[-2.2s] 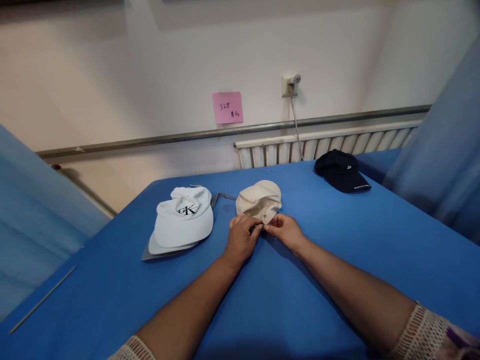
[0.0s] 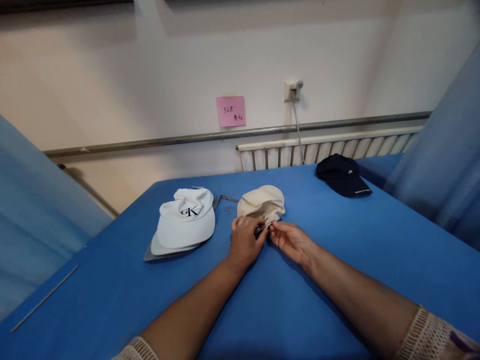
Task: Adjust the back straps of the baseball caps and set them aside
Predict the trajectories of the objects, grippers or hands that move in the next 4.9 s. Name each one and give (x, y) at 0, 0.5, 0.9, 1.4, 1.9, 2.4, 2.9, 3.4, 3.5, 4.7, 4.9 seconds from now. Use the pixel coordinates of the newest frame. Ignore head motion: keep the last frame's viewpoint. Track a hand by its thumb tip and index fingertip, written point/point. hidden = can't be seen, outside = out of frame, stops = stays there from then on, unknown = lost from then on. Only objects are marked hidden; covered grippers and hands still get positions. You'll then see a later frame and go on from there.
right hand: (272, 223)/(274, 222) (274, 224)/(279, 225) (272, 225)/(276, 225) (268, 229)/(273, 228) (267, 229)/(273, 228) (268, 229)/(274, 229) (267, 230)/(272, 230) (265, 230)/(269, 231) (266, 228)/(270, 228) (268, 226)/(275, 226) (268, 227)/(275, 227)

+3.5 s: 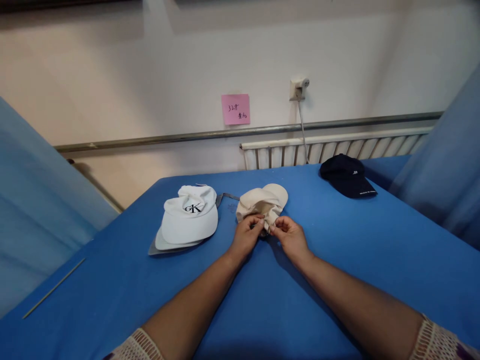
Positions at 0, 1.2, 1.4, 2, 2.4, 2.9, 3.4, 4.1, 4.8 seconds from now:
left hand: (264, 221)/(266, 225) (269, 227)/(268, 221) (270, 226)/(269, 225) (266, 223)/(265, 226) (266, 221)/(266, 223) (266, 224)/(265, 226) (273, 235)/(273, 220) (265, 221)/(268, 219) (269, 227)/(269, 223)
right hand: (269, 226)/(273, 227) (271, 224)/(277, 224) (271, 225)/(277, 225) (269, 227)/(275, 225) (269, 226)/(275, 225) (269, 227)/(273, 226) (277, 220)/(280, 222) (271, 226)/(271, 224) (277, 221)/(273, 219)

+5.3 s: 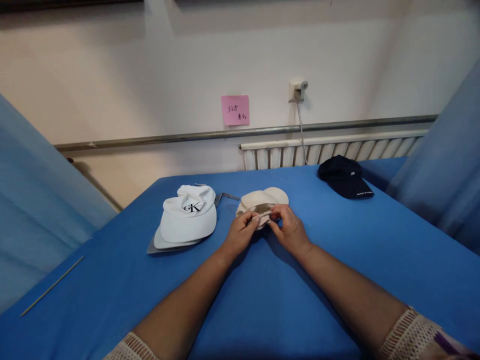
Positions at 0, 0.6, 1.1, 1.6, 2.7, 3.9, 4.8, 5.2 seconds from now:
beige baseball cap: (264, 204) (264, 205) (264, 207) (264, 209) (267, 215) (268, 219) (269, 219) (262, 222)
left hand: (261, 218)/(262, 223) (265, 224)/(262, 224) (263, 224)/(264, 227) (263, 229)/(264, 225) (272, 255)/(268, 247) (251, 223)/(252, 221) (256, 221)/(256, 216) (251, 215)/(247, 213)
right hand: (273, 221)/(270, 216) (272, 220)/(268, 218) (273, 221)/(270, 220) (276, 224)/(273, 222) (288, 232)/(278, 232) (274, 239)/(281, 243) (264, 254)/(272, 253) (261, 257)/(263, 256)

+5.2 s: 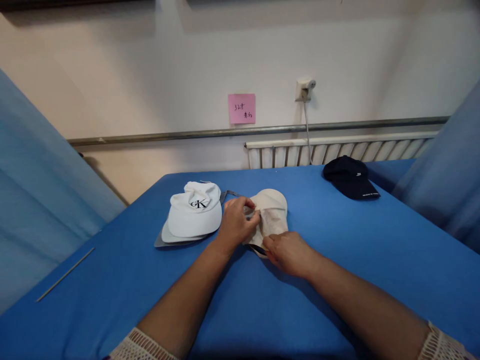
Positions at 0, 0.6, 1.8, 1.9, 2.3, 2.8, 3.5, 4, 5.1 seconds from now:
left hand: (257, 212)/(253, 210) (253, 215)/(254, 210) (244, 211)/(247, 215) (243, 211)/(243, 213) (251, 222)/(249, 215) (253, 227)/(248, 224) (257, 223)/(251, 228) (254, 225)/(247, 222) (259, 225)/(257, 225)
right hand: (266, 253)/(268, 253) (279, 220)/(282, 232) (294, 211)/(294, 223) (295, 211)/(296, 224) (289, 213)/(293, 226) (284, 219)/(289, 228) (277, 227)/(280, 232) (283, 221)/(284, 229) (284, 219)/(286, 228)

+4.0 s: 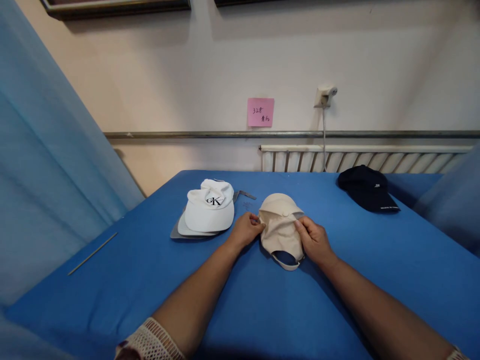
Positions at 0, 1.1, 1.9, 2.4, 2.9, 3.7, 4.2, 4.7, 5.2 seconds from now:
beige baseball cap: (282, 228) (281, 227) (272, 221) (272, 221) (273, 221) (270, 222) (270, 234) (266, 242) (277, 230)
left hand: (265, 226)/(258, 222) (272, 226)/(270, 226) (253, 210)/(252, 214) (252, 210)/(251, 214) (260, 214)/(259, 203) (250, 207)/(252, 202) (252, 211)/(255, 213) (249, 210)/(248, 210) (239, 213)/(237, 214)
right hand: (296, 224)/(297, 233) (298, 222)/(298, 232) (287, 228)/(294, 232) (291, 232)/(292, 236) (292, 231)/(293, 234) (286, 236)/(291, 239) (303, 212)/(303, 211) unknown

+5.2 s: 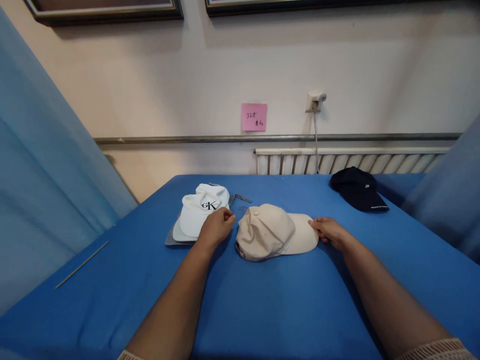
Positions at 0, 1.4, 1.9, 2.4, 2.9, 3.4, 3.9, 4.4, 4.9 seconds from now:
beige baseball cap: (274, 233) (276, 222) (351, 207) (432, 243) (430, 242) (426, 241) stops
left hand: (235, 217)/(234, 218) (238, 212)/(234, 210) (257, 226)/(256, 225) (260, 229)/(260, 229) (262, 231)/(262, 231) (262, 231)/(262, 231) (261, 236)/(262, 235) (234, 213)/(236, 206) (206, 203)/(187, 198)
right hand: (307, 222)/(316, 228) (311, 219)/(318, 224) (399, 240)/(402, 246) outside outside (473, 291)/outside (449, 319)/(452, 313) (280, 225)/(279, 218) (274, 229)/(271, 227)

